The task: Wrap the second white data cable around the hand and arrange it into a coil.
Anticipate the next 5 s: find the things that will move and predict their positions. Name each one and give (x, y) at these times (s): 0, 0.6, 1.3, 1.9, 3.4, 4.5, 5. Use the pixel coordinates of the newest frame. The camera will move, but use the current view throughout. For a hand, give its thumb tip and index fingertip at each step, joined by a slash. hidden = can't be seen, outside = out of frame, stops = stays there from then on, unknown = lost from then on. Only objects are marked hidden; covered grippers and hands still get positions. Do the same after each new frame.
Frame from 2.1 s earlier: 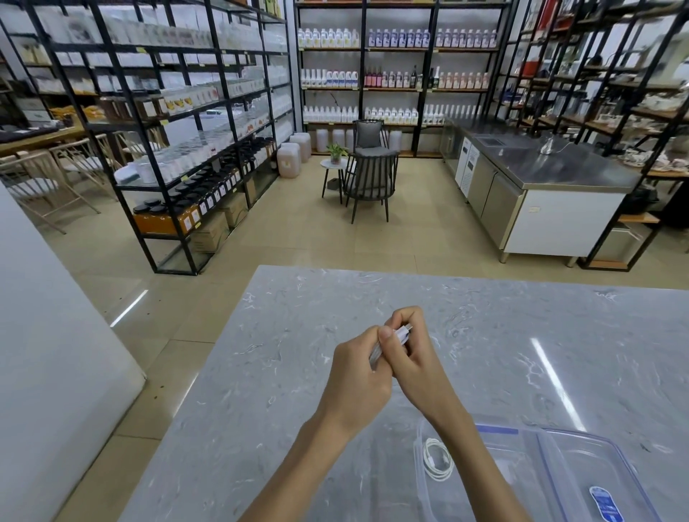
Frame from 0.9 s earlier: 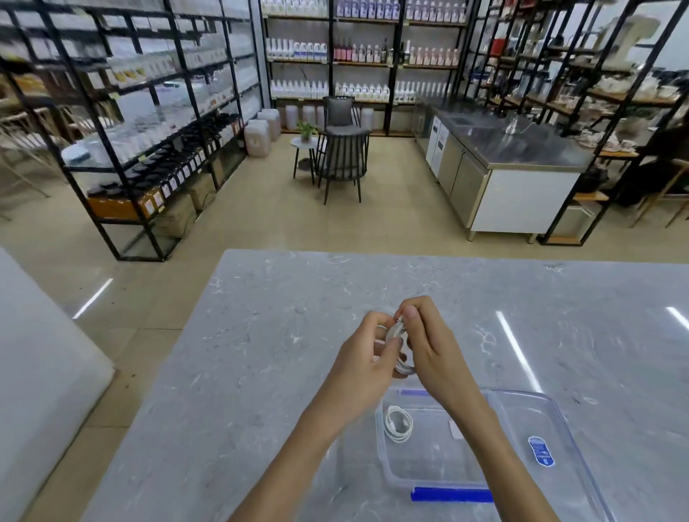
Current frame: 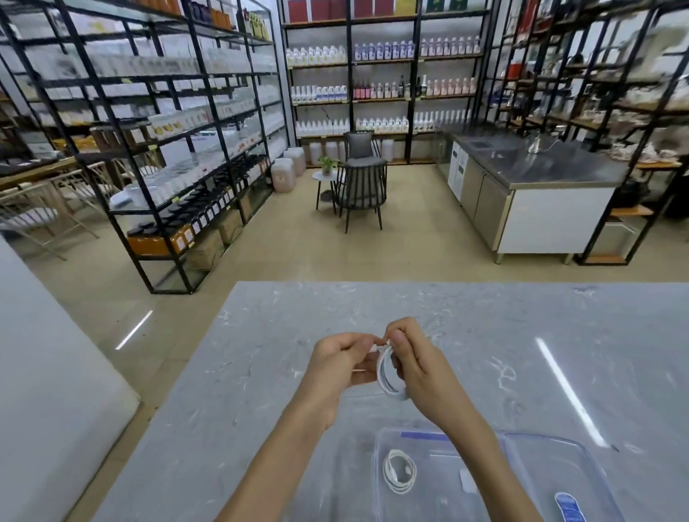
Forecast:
white data cable: (390, 370) (393, 382) (424, 385) (412, 377) (399, 373) (379, 376) (384, 359)
left hand: (367, 338)/(383, 343) (378, 355)/(383, 364) (413, 369)/(419, 366) (393, 371)/(399, 365) (387, 368)/(401, 360) (359, 362)/(371, 372) (370, 356)/(378, 355)
right hand: (393, 330)/(386, 347) (397, 348)/(390, 361) (424, 352)/(414, 362) (414, 362)/(399, 357) (402, 372)/(396, 349) (394, 354)/(383, 352) (401, 369)/(392, 361)

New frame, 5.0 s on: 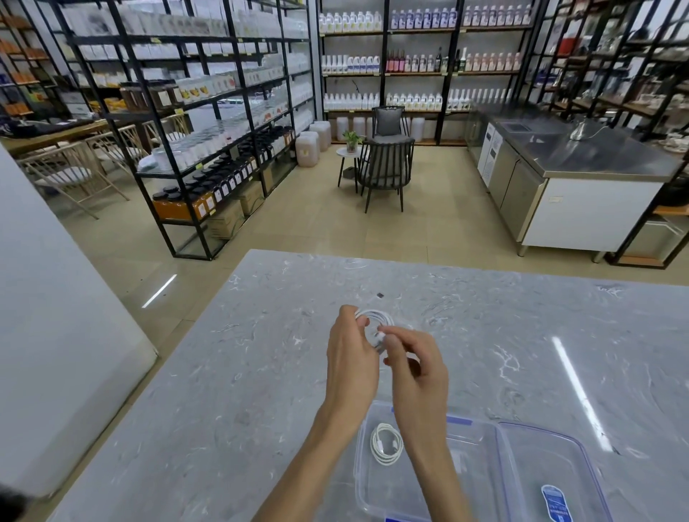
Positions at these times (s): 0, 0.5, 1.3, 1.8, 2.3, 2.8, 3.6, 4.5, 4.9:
white data cable: (374, 328) (401, 342) (386, 349) (398, 352) (388, 353) (389, 364) (376, 370) (380, 374) (368, 381)
left hand: (361, 326)/(369, 325) (387, 335)/(397, 344) (372, 339)/(380, 348) (395, 340)/(394, 308) (374, 333)/(383, 312) (383, 345)/(392, 336) (380, 367)/(390, 366) (375, 370)/(370, 365) (371, 371)/(380, 376)
right hand: (390, 340)/(380, 331) (394, 349)/(382, 349) (402, 348)/(410, 327) (395, 350)/(406, 330) (398, 348)/(408, 326) (392, 347)/(403, 328) (381, 361)/(387, 339) (388, 363)/(391, 346) (376, 370)/(379, 351)

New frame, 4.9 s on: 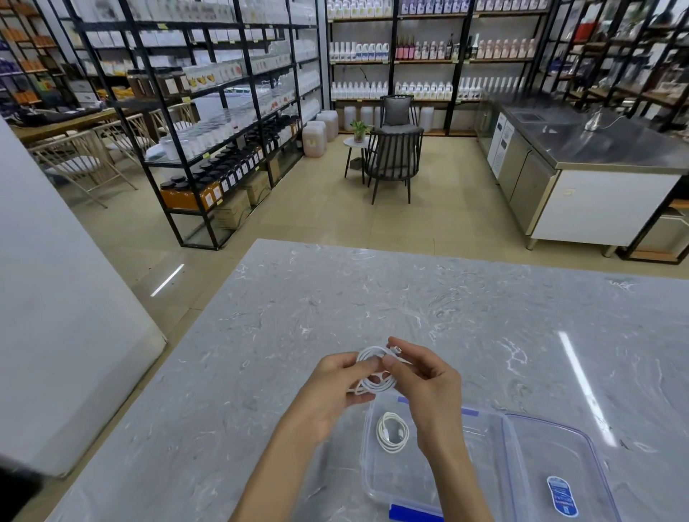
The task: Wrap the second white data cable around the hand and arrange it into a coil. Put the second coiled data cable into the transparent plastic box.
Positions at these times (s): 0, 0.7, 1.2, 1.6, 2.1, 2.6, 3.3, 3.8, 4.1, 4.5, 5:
white data cable: (377, 369) (389, 367) (369, 376) (379, 370) (386, 363) (365, 372) (428, 425) (442, 417) (452, 401) (425, 390) (407, 396)
left hand: (380, 360)/(389, 364) (386, 368)/(368, 371) (374, 370)/(379, 360) (355, 353)/(358, 349) (354, 341)/(355, 336) (354, 367)/(359, 359) (378, 402)/(371, 389) (415, 428)/(422, 463) (401, 398)/(399, 391) (418, 395)/(405, 398) (396, 388)/(405, 395)
right hand: (385, 359)/(388, 340) (395, 357)/(399, 341) (375, 367)/(377, 349) (386, 361)/(391, 346) (395, 352)/(403, 332) (375, 362)/(387, 339) (442, 431)/(437, 426) (456, 431)/(446, 420) (468, 414)/(461, 404) (441, 397)/(443, 386) (425, 401)/(424, 387)

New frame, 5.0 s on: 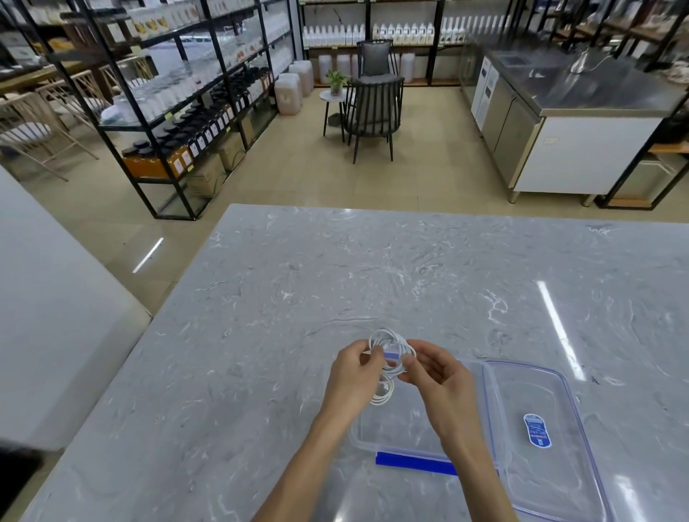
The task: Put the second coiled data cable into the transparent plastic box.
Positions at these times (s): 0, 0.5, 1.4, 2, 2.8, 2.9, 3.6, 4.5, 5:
white data cable: (389, 352) (389, 369) (374, 370) (383, 367) (385, 358) (385, 358) (398, 374) (407, 377) (426, 392)
left hand: (378, 345)/(387, 351) (387, 368)/(395, 372) (335, 352)/(345, 353) (375, 353)/(359, 339) (385, 363)/(372, 345) (384, 362)/(371, 345) (389, 369)/(380, 355) (398, 373)/(392, 358) (367, 369)/(369, 350)
right hand: (406, 356)/(405, 343) (406, 366)/(399, 354) (391, 370)/(391, 354) (399, 369)/(396, 356) (404, 358)/(403, 329) (402, 359)/(401, 325) (402, 365)/(390, 364) (429, 371)/(421, 368) (441, 389)/(436, 387)

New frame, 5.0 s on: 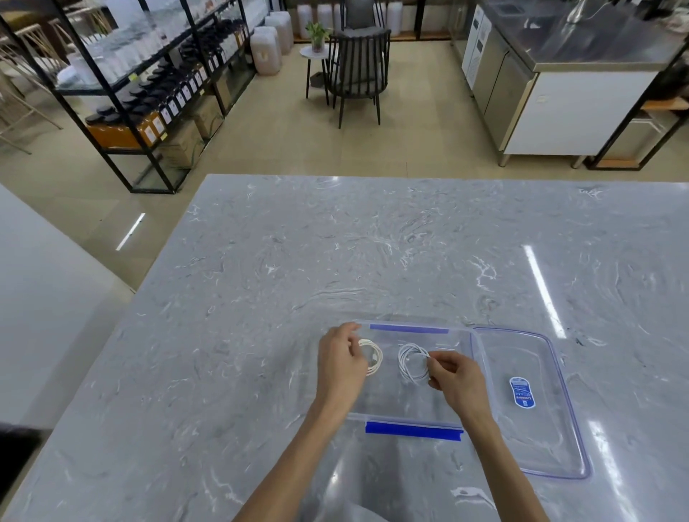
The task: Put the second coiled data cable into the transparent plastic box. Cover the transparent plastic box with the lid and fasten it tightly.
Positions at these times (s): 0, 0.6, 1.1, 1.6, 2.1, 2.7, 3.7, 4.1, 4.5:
white data cable: (415, 363) (397, 356) hidden hidden hidden (397, 356) stops
clear lid with blue label: (522, 395) (522, 395) (522, 395) (523, 393) (559, 352) (402, 340) (414, 369) stops
left hand: (355, 342)/(356, 323) (345, 371)/(341, 329) (397, 325)/(393, 298) (497, 339)/(493, 330) (521, 297)/(506, 283) (337, 331)/(330, 337) (350, 358)/(345, 356) (354, 359)/(337, 315) (406, 340)/(393, 328)
right hand: (429, 358)/(424, 356) (419, 355)/(411, 361) (489, 375)/(475, 363) (541, 478)/(540, 476) (603, 429)/(620, 404) (469, 340)/(466, 323) (483, 371)/(493, 355) (480, 376)/(495, 354) (400, 389)/(404, 345)

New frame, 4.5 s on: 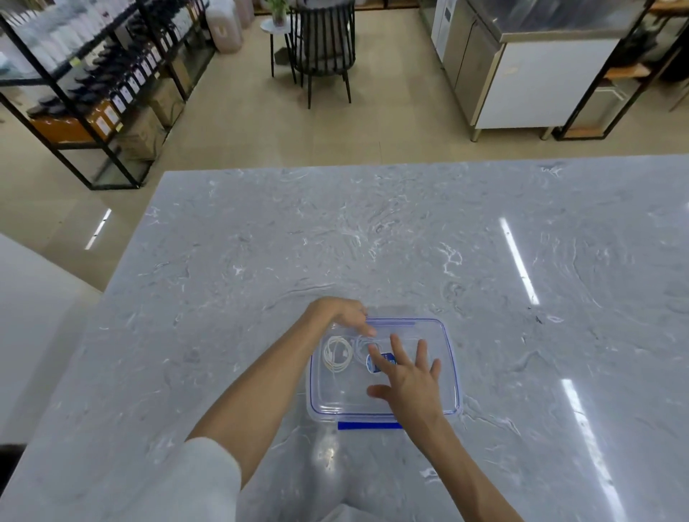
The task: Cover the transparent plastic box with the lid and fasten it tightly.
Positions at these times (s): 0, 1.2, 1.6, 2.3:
white data cable: (365, 350) (365, 350) (365, 350) (363, 336)
clear lid with blue label: (382, 366) (381, 363) (383, 368) (378, 345)
transparent plastic box with blue latches: (382, 373) (382, 373) (382, 373) (377, 348)
left hand: (374, 334)/(363, 322) (358, 446)/(362, 392) (354, 424)/(362, 394) (330, 376)/(305, 350)
right hand: (369, 383)/(372, 340) (408, 451)/(410, 393) (416, 425)/(414, 392) (457, 361)/(430, 349)

